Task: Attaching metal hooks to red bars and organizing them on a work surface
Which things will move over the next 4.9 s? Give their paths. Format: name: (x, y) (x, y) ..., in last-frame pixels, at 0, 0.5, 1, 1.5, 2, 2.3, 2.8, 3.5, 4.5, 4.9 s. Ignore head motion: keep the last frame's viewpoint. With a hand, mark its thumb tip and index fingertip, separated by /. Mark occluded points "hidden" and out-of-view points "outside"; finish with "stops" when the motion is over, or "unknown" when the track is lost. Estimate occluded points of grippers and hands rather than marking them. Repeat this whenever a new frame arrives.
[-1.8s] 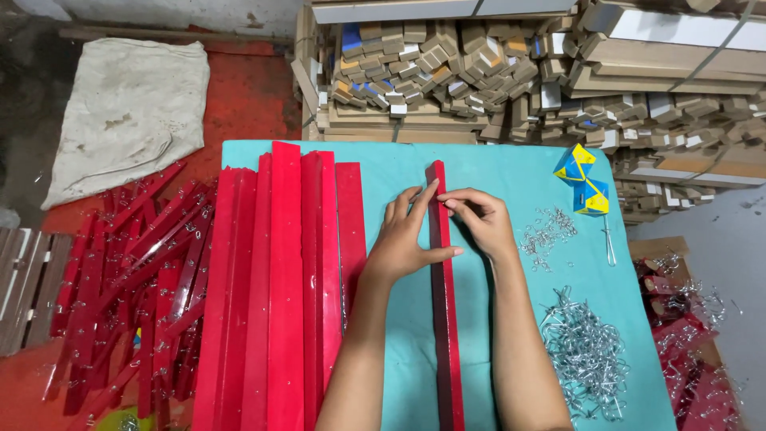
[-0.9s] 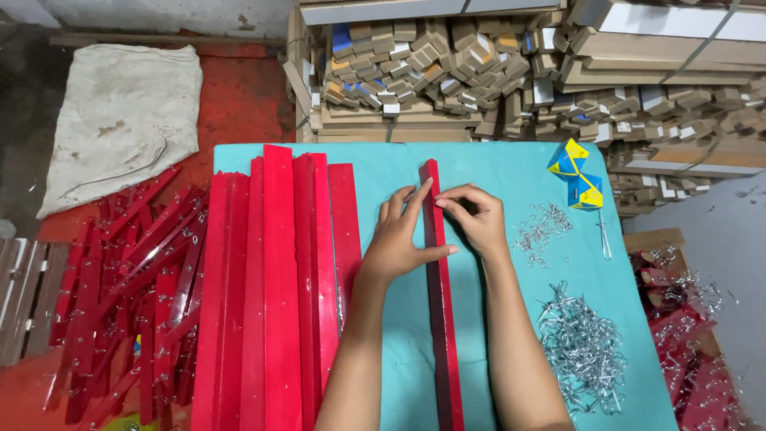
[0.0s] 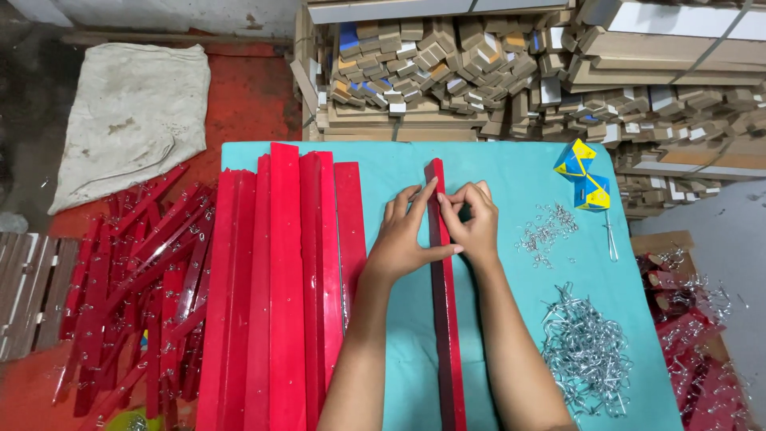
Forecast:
long red bar: (444, 291) (444, 291) (443, 291) (443, 288) (442, 287) (442, 294) (441, 293) (443, 292) (443, 297) (438, 263)
left hand: (456, 254)/(435, 179) (456, 254)/(434, 180) (455, 252)/(433, 179) (455, 259)/(432, 183) (455, 256)/(432, 181) (455, 262)/(431, 186) (459, 266)/(436, 184) (457, 267)/(431, 183) (459, 298)/(444, 191) (442, 224)/(418, 170)
right hand: (437, 196)/(446, 204) (443, 202)/(440, 195) (435, 196)/(445, 204) (442, 202)/(440, 194) (440, 200)/(438, 194) (440, 203)/(439, 199) (437, 199)/(446, 204) (441, 203)/(440, 193) (496, 215)/(502, 201) (529, 235)/(527, 231)

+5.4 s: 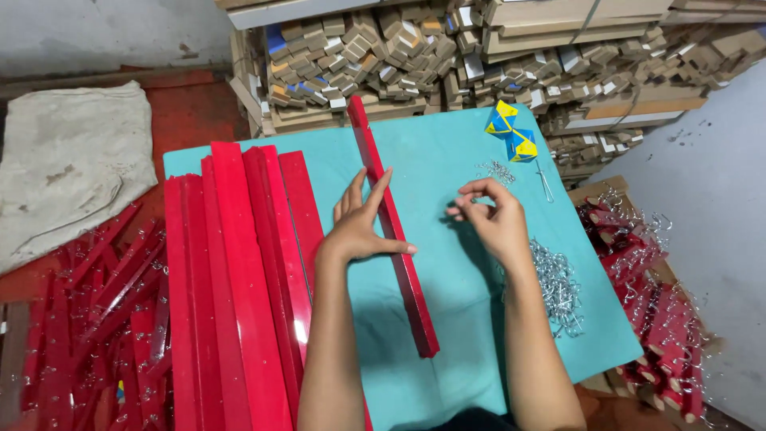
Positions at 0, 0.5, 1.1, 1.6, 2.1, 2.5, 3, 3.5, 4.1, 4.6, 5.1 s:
small metal screw eye: (452, 210) (417, 288) (415, 284) (414, 286) (411, 288) (410, 290) (412, 288) stops
right hand: (460, 201)/(459, 193) (428, 294)/(417, 291) (417, 289)/(415, 283) (420, 290)/(421, 288) (415, 291)/(424, 303) (416, 303)/(407, 283) (413, 290)/(426, 304) (413, 292)/(415, 290) (420, 294)/(414, 291) (422, 294)/(409, 278) (411, 287)/(434, 301)

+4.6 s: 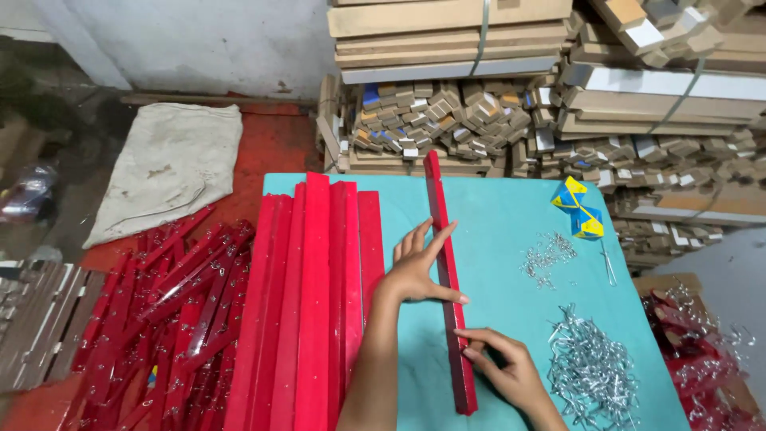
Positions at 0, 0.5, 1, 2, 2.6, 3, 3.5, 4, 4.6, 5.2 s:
long red bar: (448, 275) (449, 277) (449, 278) (449, 273) (450, 273) (451, 268) (449, 268) (450, 271) (449, 269) (447, 260)
left hand: (466, 304)/(456, 223) (467, 303)/(457, 223) (467, 303)/(457, 223) (463, 276)/(433, 197) (427, 219)/(372, 179) (471, 279)/(462, 216) stops
right hand: (467, 351)/(456, 331) (458, 341)/(479, 360) (469, 348)/(461, 342) (464, 344)/(458, 339) (471, 341)/(459, 341) (461, 331)/(488, 355) (462, 346)/(456, 339) (473, 342)/(465, 339) (459, 334)/(484, 355) (457, 318)/(448, 315)

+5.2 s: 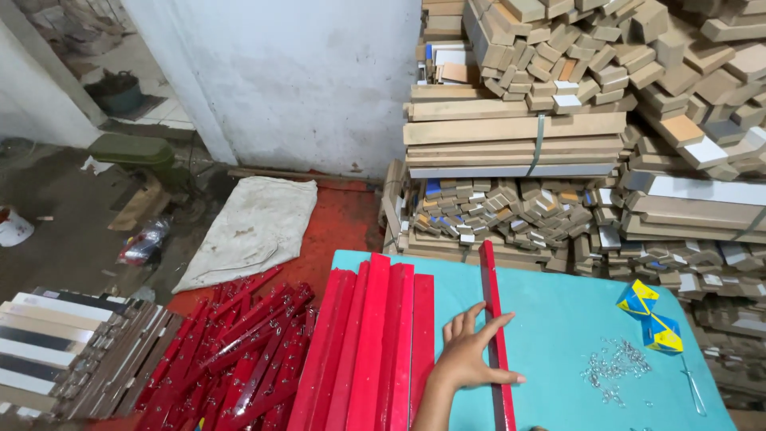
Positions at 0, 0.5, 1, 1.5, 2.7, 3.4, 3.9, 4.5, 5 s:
long red bar: (498, 357) (501, 366) (502, 370) (501, 370) (499, 375) (485, 374) (486, 374) (484, 355) (482, 352)
left hand: (521, 382)/(513, 315) (522, 383)/(513, 315) (521, 385)/(513, 317) (521, 383)/(512, 317) (516, 382)/(513, 322) (493, 362)/(496, 307) (494, 358)/(490, 301) (491, 349)/(483, 302) (499, 359)/(488, 303)
right hand: (509, 424)/(499, 419) outside outside outside outside outside outside outside outside

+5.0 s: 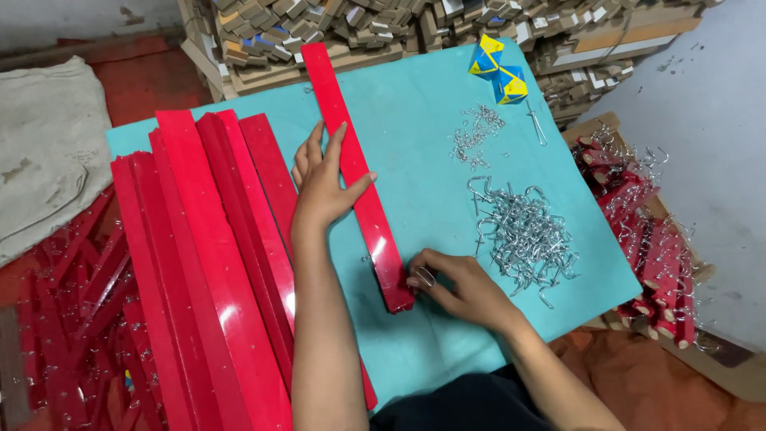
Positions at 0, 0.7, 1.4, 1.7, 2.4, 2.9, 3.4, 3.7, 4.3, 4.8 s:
small metal screw eye: (364, 259) (364, 259) (365, 258) (365, 259) (366, 262) (369, 259) (368, 259) (368, 257) (367, 256) (348, 263)
silver metal hook: (423, 277) (423, 279) (421, 280) (425, 280) (405, 291) (411, 278) (404, 288) (412, 275) (411, 278) (435, 261)
left hand: (374, 179)/(345, 124) (374, 180)/(345, 126) (374, 180)/(345, 125) (375, 179)/(345, 126) (373, 178)/(346, 128) (375, 178)/(348, 132) (374, 176)/(348, 129) (375, 176)/(349, 128) (388, 190)/(351, 124) (373, 190)/(333, 122)
right hand: (413, 280)/(411, 279) (415, 276)/(413, 281) (413, 279)/(415, 285) (414, 277)/(419, 284) (401, 285)/(420, 297) (407, 277)/(423, 287) (397, 285)/(399, 291) (407, 272)/(409, 279) (404, 271)/(419, 293) (427, 252)/(437, 275)

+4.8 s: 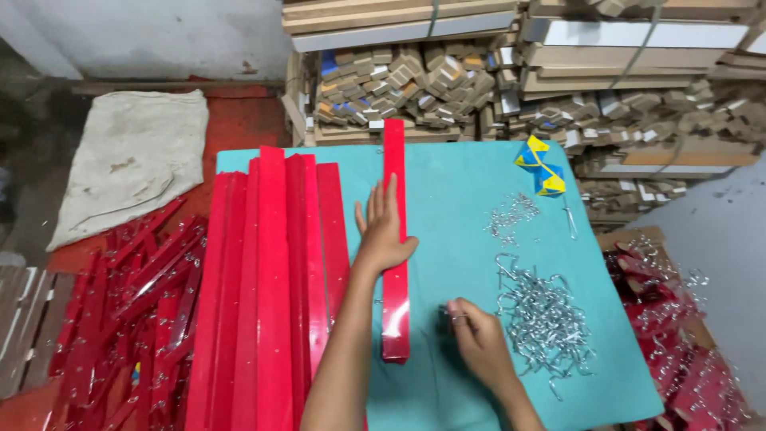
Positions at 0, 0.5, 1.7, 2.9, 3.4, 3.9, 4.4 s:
long red bar: (395, 239) (384, 232) (452, 179) (403, 238) stops
small metal screw eye: (378, 151) hidden hidden (379, 318) (381, 319) hidden hidden
small metal screw eye: (377, 302) hidden hidden (393, 159) stops
silver metal hook: (457, 317) (466, 302) (614, 271) (423, 337) (424, 343) (402, 355) (395, 358)
left hand: (414, 242)/(393, 179) (396, 215)/(399, 169) (333, 182)/(389, 161) (406, 213)/(397, 182) (406, 213)/(396, 180) (405, 214)/(395, 182) (423, 232)/(402, 184)
right hand: (452, 306)/(456, 331) (466, 295)/(448, 306) (613, 259)/(586, 261) (412, 329)/(421, 364) (413, 333)/(425, 370) (395, 344)/(406, 370) (393, 347)/(398, 368)

